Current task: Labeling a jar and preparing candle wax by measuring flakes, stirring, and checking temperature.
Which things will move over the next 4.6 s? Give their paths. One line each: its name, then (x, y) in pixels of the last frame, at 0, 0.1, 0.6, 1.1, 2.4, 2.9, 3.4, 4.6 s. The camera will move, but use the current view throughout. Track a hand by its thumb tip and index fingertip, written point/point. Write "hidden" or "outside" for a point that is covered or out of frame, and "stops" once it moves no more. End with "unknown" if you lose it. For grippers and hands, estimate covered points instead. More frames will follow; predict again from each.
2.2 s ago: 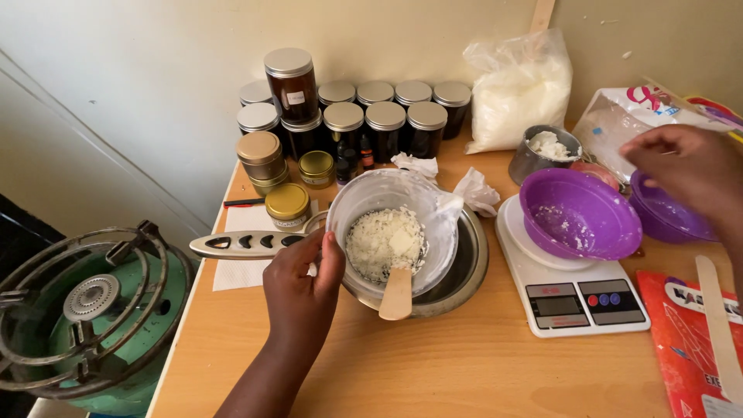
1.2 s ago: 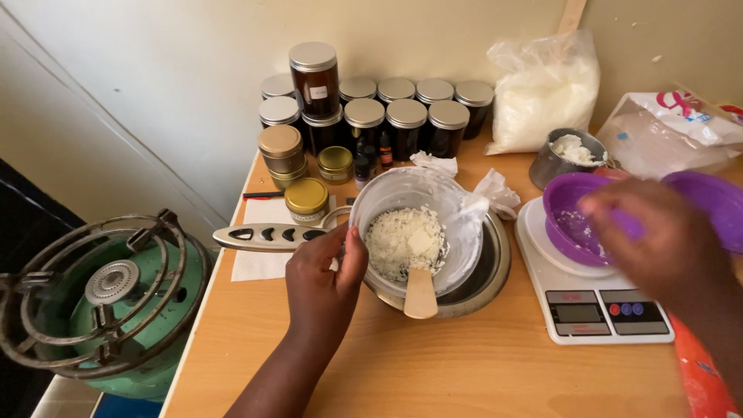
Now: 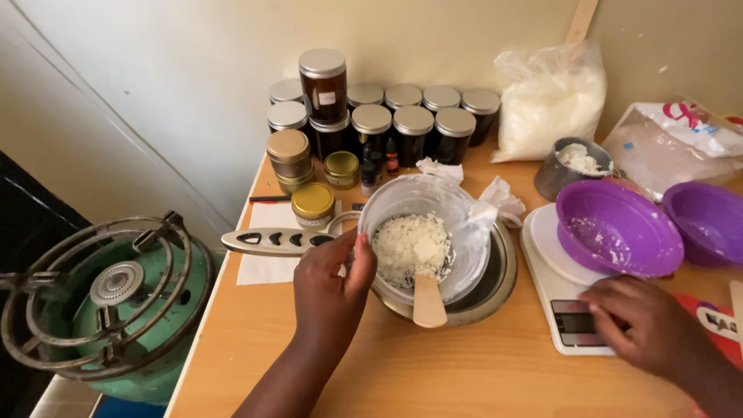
white digital kitchen scale: (592, 281) (595, 283) (596, 278) (612, 275) (611, 269) stops
purple plastic bowl with wax residue: (618, 229) (619, 231) (616, 226) (634, 221) (640, 218) stops
red plastic packet: (713, 337) (713, 337) (713, 337) (721, 351) hidden (730, 342) (683, 262) (683, 262)
long clean wooden stick: (738, 311) (738, 311) (738, 311) hidden hidden outside hidden hidden
left hand: (362, 239)/(353, 275) (361, 239)/(356, 273) (361, 238)/(362, 268) (361, 239)/(357, 272) (369, 235)/(374, 231) (365, 233)/(365, 256) (365, 235)/(365, 265) (371, 237)/(363, 266)
right hand: (594, 309)/(580, 297) (578, 309)/(562, 293) (530, 296)/(510, 265) (551, 292)/(528, 261) unknown

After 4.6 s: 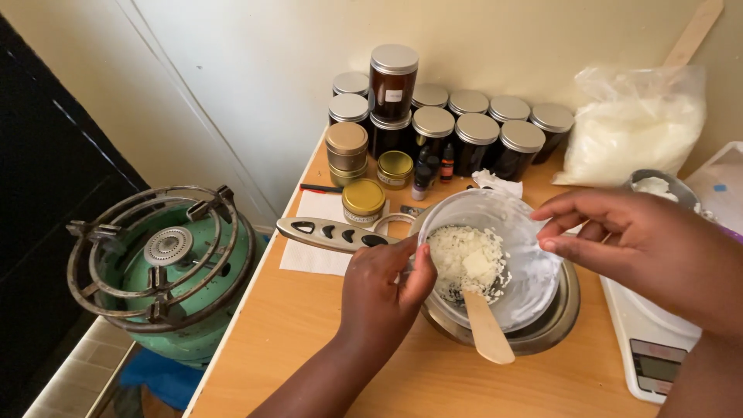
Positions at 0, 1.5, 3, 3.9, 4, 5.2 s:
clear plastic jug of wax flakes: (489, 259) (485, 237) (484, 257) (474, 252) (475, 252) (489, 260)
wooden stirring stick: (485, 324) (469, 309) (509, 233) (486, 227) (498, 220) (506, 211)
left hand: (425, 250)/(412, 278) (426, 248)/(419, 276) (426, 249)/(420, 275) (422, 249)/(418, 275) (423, 250)/(419, 275) (429, 251)/(428, 272)
right hand: (546, 240)/(530, 226) (464, 319)/(454, 310) (496, 215)/(506, 219) (456, 228)/(477, 244) (474, 215)/(490, 229) (514, 190)/(512, 175)

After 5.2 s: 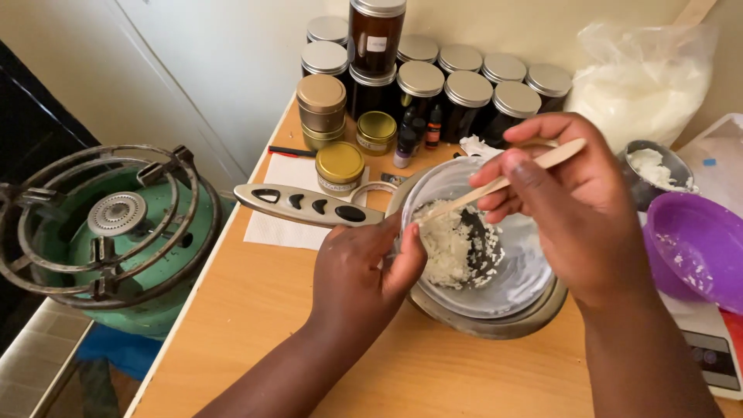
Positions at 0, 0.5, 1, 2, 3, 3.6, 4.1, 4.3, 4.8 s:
wooden stirring stick: (502, 182) (488, 220) (476, 199) (472, 226) (476, 201) (490, 198) (478, 226) (465, 221) (510, 191)
left hand: (411, 227)/(408, 250) (410, 225)/(410, 237) (412, 228)/(415, 226) (416, 233)/(415, 225) (411, 228)/(404, 251) (414, 230)/(416, 236) (413, 229)/(413, 238) (413, 230)/(410, 247) (411, 232)/(416, 230)
right hand: (513, 157)/(512, 139) (488, 200)/(477, 175) (473, 193)/(475, 172) (482, 227)/(465, 205) (459, 203)/(466, 203) (477, 189)/(480, 186) (474, 231)/(470, 217) (447, 242)/(454, 230) (503, 160)/(528, 182)

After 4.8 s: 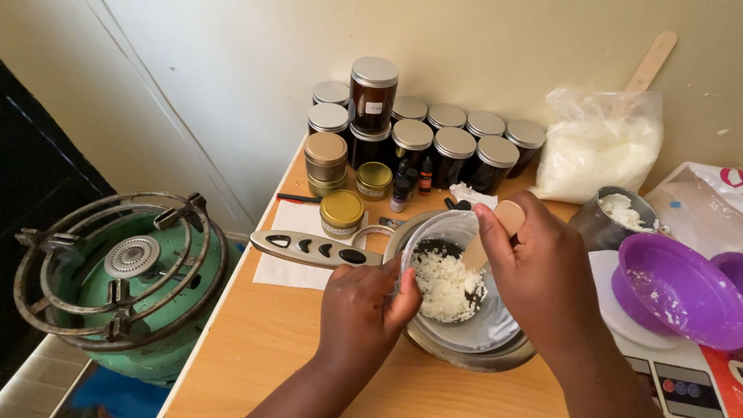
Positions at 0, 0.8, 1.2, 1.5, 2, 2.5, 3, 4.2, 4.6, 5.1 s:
wooden stirring stick: (490, 237) (460, 238) (461, 261) (474, 255) (464, 272) (492, 253) (460, 252) (451, 246) (449, 263) (476, 245)
left hand: (406, 273)/(411, 272) (404, 269)/(395, 298) (406, 274)/(409, 272) (407, 275)/(411, 274) (413, 278)/(414, 270) (408, 274)/(412, 279) (404, 272)/(399, 297) (401, 268)/(390, 300) (405, 274)/(404, 288) (407, 273)/(407, 288)
right hand: (482, 211)/(504, 229) (474, 213)/(467, 221) (461, 236)/(470, 257) (488, 225)/(475, 244) (469, 278)/(468, 293) (497, 251)/(474, 250) (469, 227)/(458, 238) (459, 232)/(444, 236) (454, 244)/(442, 252) (497, 218)/(489, 215)

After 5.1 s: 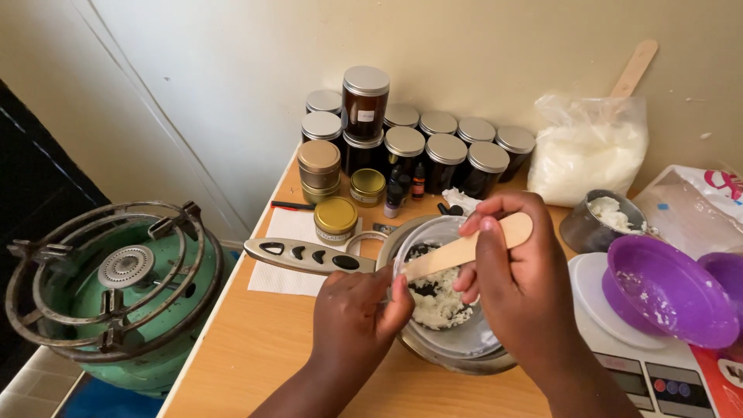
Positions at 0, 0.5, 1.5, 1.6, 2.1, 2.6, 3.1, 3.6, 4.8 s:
wooden stirring stick: (464, 248) (469, 284) (448, 266) (460, 269) (456, 261) (460, 245) (496, 257) (485, 282) (525, 253)
left hand: (399, 278)/(399, 292) (395, 273)/(390, 299) (400, 277)/(400, 291) (398, 276)/(393, 298) (401, 280)/(404, 281) (403, 282)/(409, 274) (405, 283)/(406, 280) (413, 289)/(407, 272) (397, 277)/(396, 297)
right hand: (485, 222)/(477, 219) (463, 276)/(444, 282) (456, 238)/(442, 253) (465, 236)/(455, 256) (455, 242)/(463, 251) (440, 237)/(456, 246) (508, 253)/(489, 231) (481, 282)/(459, 285) (529, 254)/(515, 263)

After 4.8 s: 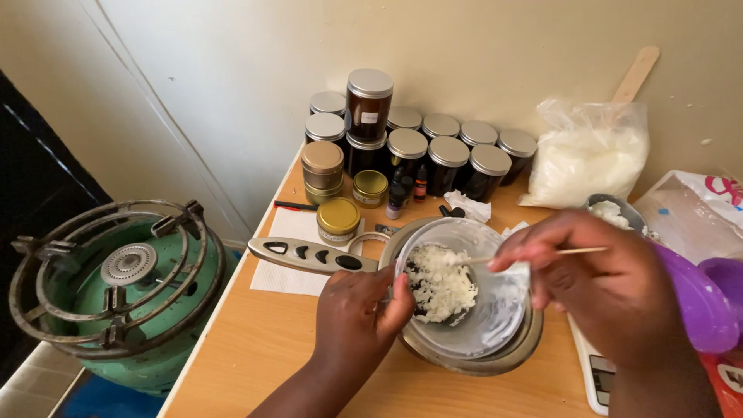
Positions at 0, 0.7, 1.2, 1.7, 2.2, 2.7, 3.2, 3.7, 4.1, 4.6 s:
wooden stirring stick: (528, 255) (501, 250) (455, 264) (463, 281) (459, 244) (459, 242) (458, 251) (467, 260) (501, 254) (487, 262)
left hand: (400, 278)/(399, 298) (402, 279)/(403, 290) (406, 282)/(411, 280) (407, 282)/(410, 273) (407, 283)/(409, 287) (400, 277)/(389, 307) (395, 274)/(383, 307) stops
right hand: (531, 256)/(518, 265) (502, 228)/(496, 239) (456, 236)/(453, 254) (472, 287)/(451, 290) (466, 228)/(457, 234) (471, 232)/(457, 236) (453, 251)/(451, 252) (468, 260)/(468, 267) (513, 222)/(499, 232) (501, 269)/(487, 257)

